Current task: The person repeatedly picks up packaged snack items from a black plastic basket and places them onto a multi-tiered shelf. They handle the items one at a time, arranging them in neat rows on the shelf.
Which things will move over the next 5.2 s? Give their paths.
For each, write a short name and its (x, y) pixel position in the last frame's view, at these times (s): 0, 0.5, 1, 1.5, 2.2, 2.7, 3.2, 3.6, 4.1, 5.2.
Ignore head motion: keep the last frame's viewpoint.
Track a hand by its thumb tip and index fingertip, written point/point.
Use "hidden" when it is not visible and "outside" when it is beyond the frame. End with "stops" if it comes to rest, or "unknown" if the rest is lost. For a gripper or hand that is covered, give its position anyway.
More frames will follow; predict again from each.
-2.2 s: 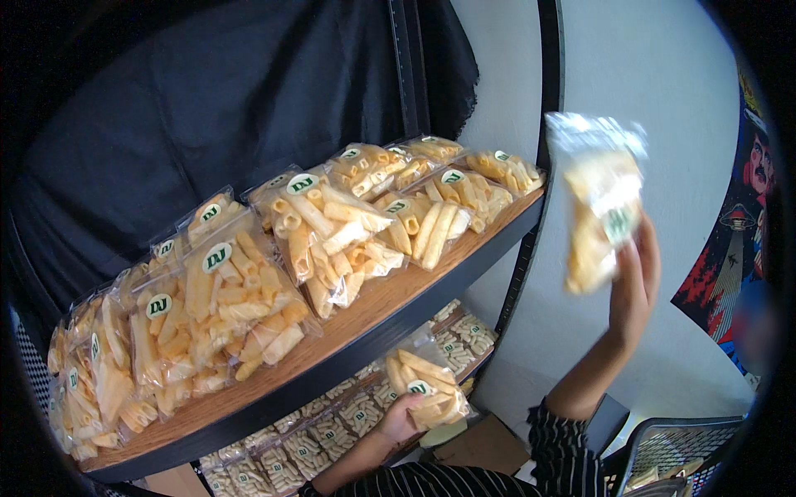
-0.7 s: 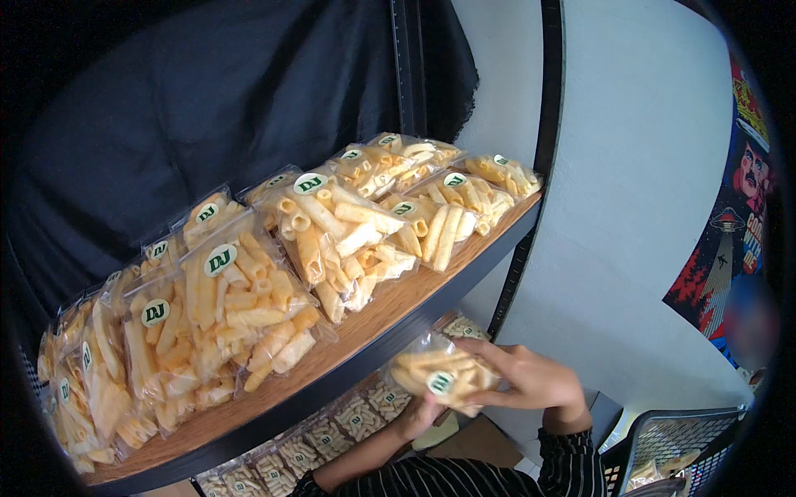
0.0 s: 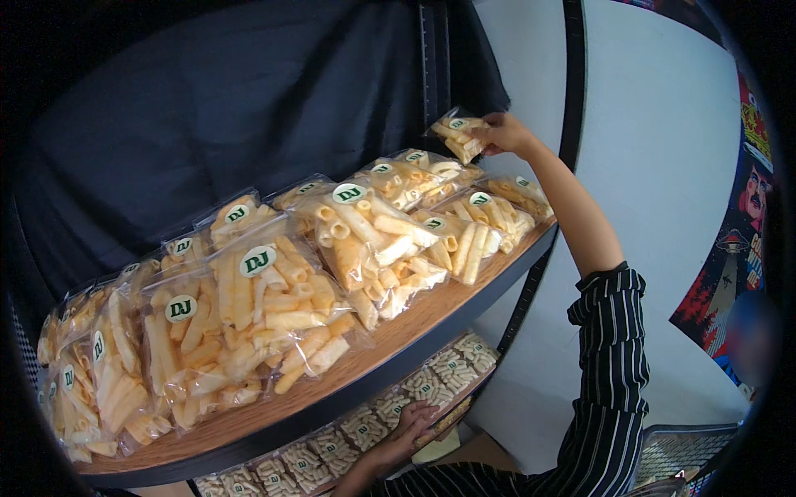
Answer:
clear DJ bag of snack sticks: (460, 134) (454, 156) (457, 160) hidden hidden hidden hidden hidden hidden hidden
clear DJ bag of snack sticks: hidden hidden hidden hidden (640, 494) (640, 494) (640, 494) (640, 494) (640, 494) (686, 457)
left hand: (419, 414)/(426, 404) (420, 425)/(428, 415) (395, 441)/(412, 433) outside unknown
right hand: (466, 132)/(479, 125) (464, 139)/(472, 147) (506, 133)/(523, 132) (703, 337)/(719, 314) unknown

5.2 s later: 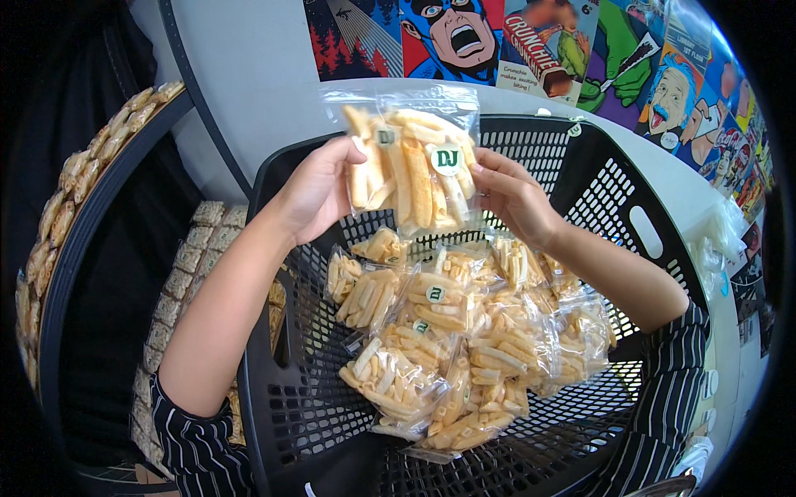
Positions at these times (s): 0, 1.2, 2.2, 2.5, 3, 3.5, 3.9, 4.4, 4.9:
clear DJ bag of snack sticks: (433, 168) (382, 164) (379, 156) (379, 170) (356, 135) (368, 138) (315, 105) (356, 154) hidden
clear DJ bag of snack sticks: (559, 251) (559, 251) (483, 141) (466, 153) hidden hidden hidden hidden hidden
clear DJ bag of snack sticks: (516, 261) (516, 261) (516, 261) (516, 261) (516, 261) (521, 253) (457, 166) (450, 143) (425, 173)
left hand: (363, 146)/(383, 141) (409, 176)/(398, 137) (391, 166)/(398, 132) (387, 183)/(405, 146) (369, 131)/(372, 105) (368, 131)/(377, 112) (282, 82)/(321, 73) (377, 110)/(398, 114) (436, 174)/(426, 137)
right hand: (473, 166)/(451, 161) (513, 140)/(521, 134) (502, 132)/(484, 124) (453, 121)/(439, 113) (487, 197)/(489, 191) (510, 230)/(510, 216) (481, 124)/(469, 95) (479, 79)/(471, 51) (451, 102)/(465, 59)

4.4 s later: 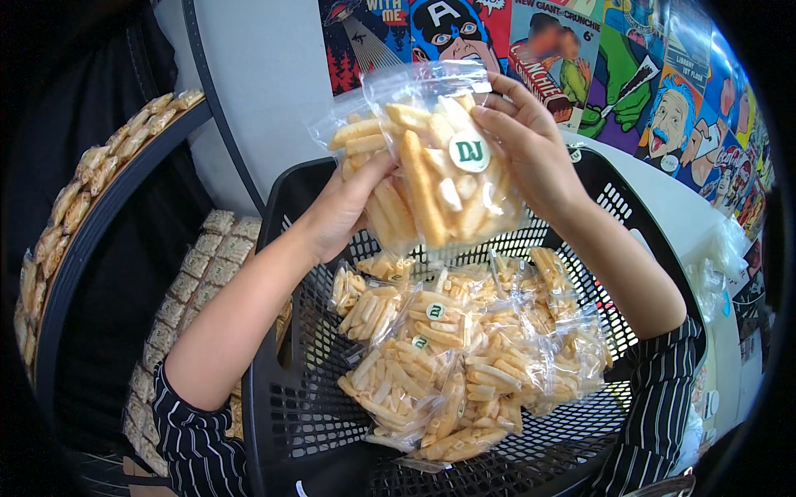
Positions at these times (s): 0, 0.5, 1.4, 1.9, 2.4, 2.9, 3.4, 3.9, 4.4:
clear DJ bag of snack sticks: (450, 168) (452, 187) (427, 167) (426, 170) (415, 170) (405, 164) (417, 169) (410, 159) (410, 166)
left hand: (387, 136)/(407, 139) (437, 195)/(431, 162) (424, 198)/(392, 150) (427, 200)/(407, 153) (416, 199)/(385, 142) (420, 210)/(395, 148) (425, 216)/(401, 150) (429, 210)/(410, 151) (424, 216)/(396, 148)
right hand: (480, 109)/(475, 82) (455, 130)/(469, 90) (468, 111)/(465, 113) (468, 107)/(465, 114) (476, 100)/(463, 119) (465, 108)/(464, 113) (466, 113)/(468, 114) (470, 106)/(470, 109) (466, 112)/(469, 114)

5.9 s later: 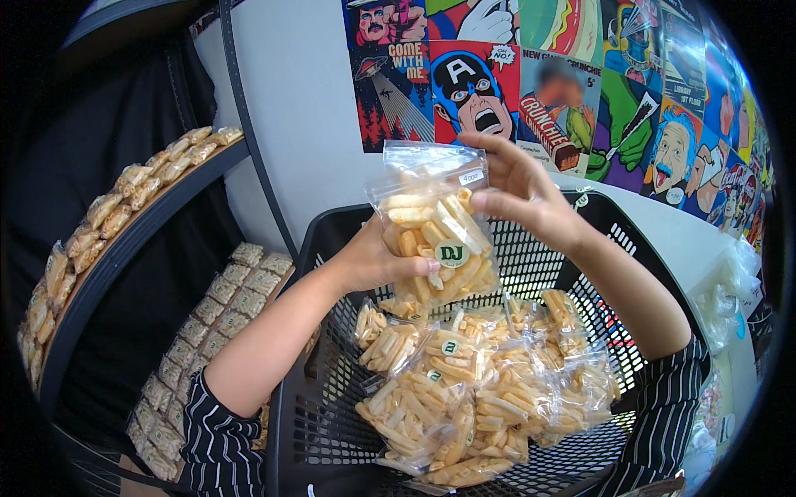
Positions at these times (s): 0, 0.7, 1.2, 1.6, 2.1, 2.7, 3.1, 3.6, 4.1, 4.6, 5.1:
clear DJ bag of snack sticks: hidden hidden (156, 318) (158, 331) (115, 433) hidden hidden hidden (212, 263) (235, 144) (201, 136)
clear DJ bag of snack sticks: hidden hidden (144, 365) (153, 378) (106, 458) (180, 419) (204, 363) (216, 313) (218, 291) (222, 290) (226, 280)
clear DJ bag of snack sticks: hidden hidden (174, 306) (161, 312) (57, 364) (181, 126) (180, 145) (175, 156) stops
clear DJ bag of snack sticks: (438, 242) (409, 219) (474, 322) hidden hidden hidden hidden hidden hidden hidden hidden
left hand: (442, 268)/(441, 203) (377, 252)/(359, 174) (121, 360)/(143, 305) (140, 398)/(142, 343) (103, 468)/(84, 408) (169, 424)/(183, 413) (193, 366)/(209, 363) (203, 314)/(220, 309) (209, 292)/(226, 281) (213, 290)/(228, 278) (219, 281)/(223, 274)
right hand: (474, 199)/(461, 146) (445, 184)/(438, 133) (480, 318)/(477, 281) (287, 330)/(263, 250) (71, 367)/(65, 338) (197, 117)/(212, 115) (197, 123)/(205, 128) (190, 133)/(203, 130) (214, 265)/(214, 244) (266, 150)/(276, 136) (216, 119)/(225, 121)

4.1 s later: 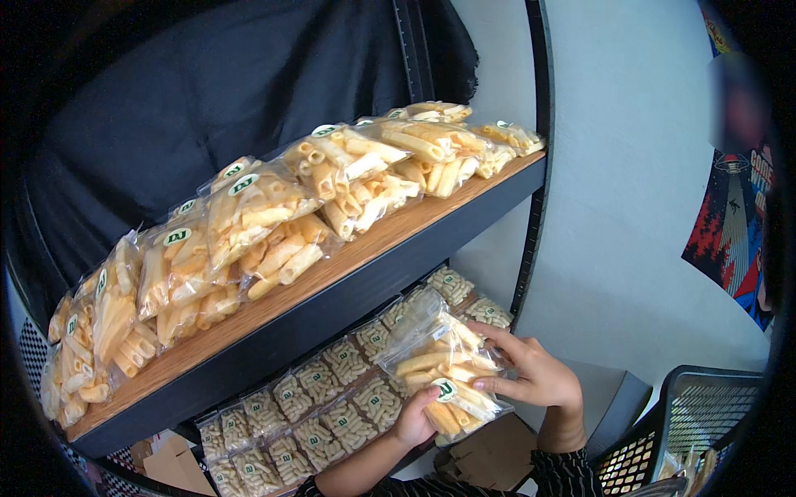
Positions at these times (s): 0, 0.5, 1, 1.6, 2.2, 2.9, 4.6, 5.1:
clear DJ bag of snack sticks: (450, 345) (610, 196) (466, 119) (466, 127) (466, 127) (466, 127) hidden hidden
clear DJ bag of snack sticks: (443, 385) (447, 382) (453, 360) (453, 337) (513, 81) (507, 124) hidden hidden
left hand: (433, 389)/(455, 366) (438, 383)/(457, 360) (444, 363)/(444, 345) (444, 352)/(439, 327) (421, 383)/(430, 368) (389, 398)/(399, 393) unknown
right hand: (483, 382)/(479, 331) (641, 230)/(635, 200) (505, 104)/(504, 110) (500, 338)/(491, 308) (528, 77)/(538, 57) (514, 103)/(511, 102) unknown

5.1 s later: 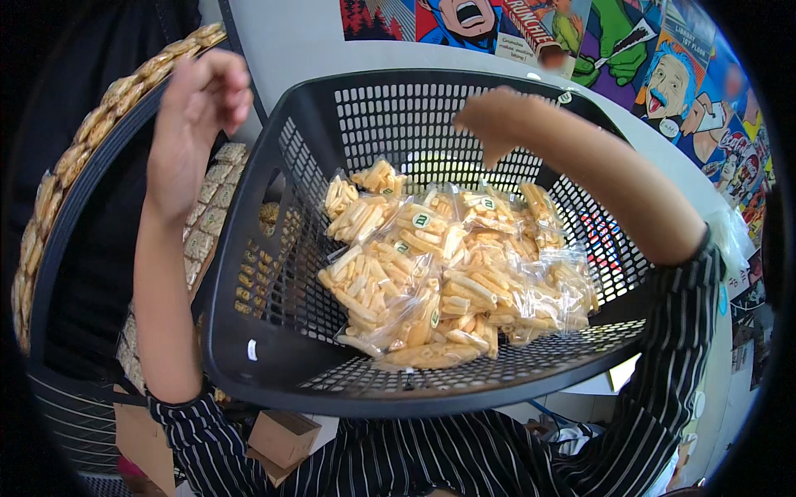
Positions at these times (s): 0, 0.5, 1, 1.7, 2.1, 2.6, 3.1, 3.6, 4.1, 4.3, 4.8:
clear DJ bag of snack sticks: (490, 209) (479, 208) (403, 79) (360, 71) (357, 77) hidden hidden hidden hidden hidden hidden
clear DJ bag of snack sticks: (429, 232) (429, 232) (429, 232) (420, 234) (441, 197) (369, 94) (344, 99) (353, 105) (335, 110) (338, 101) hidden
clear DJ bag of snack sticks: (367, 290) (367, 290) (367, 290) (367, 290) (367, 290) (367, 290) (367, 290) (379, 289) (406, 89) outside (353, 83)
left hand: (179, 62)/(230, 93) (409, 122)/(404, 117) (428, 128)/(398, 73) (359, 61)/(362, 62) (355, 62)/(355, 63) (362, 46)/(375, 55) (346, 46)/(353, 47) (353, 51)/(359, 48) (354, 75)/(348, 79) (352, 78)/(346, 85) (347, 56)/(351, 63)
right hand: (495, 166)/(466, 130) (494, 243)/(461, 180) (406, 68)/(411, 67) (418, 226)/(429, 210) (436, 182)/(443, 171) (385, 45)/(382, 47) (387, 229)/(374, 202) (396, 287)/(357, 253) (442, 112)/(393, 72) (422, 31)/outside (401, 114)/(371, 93)

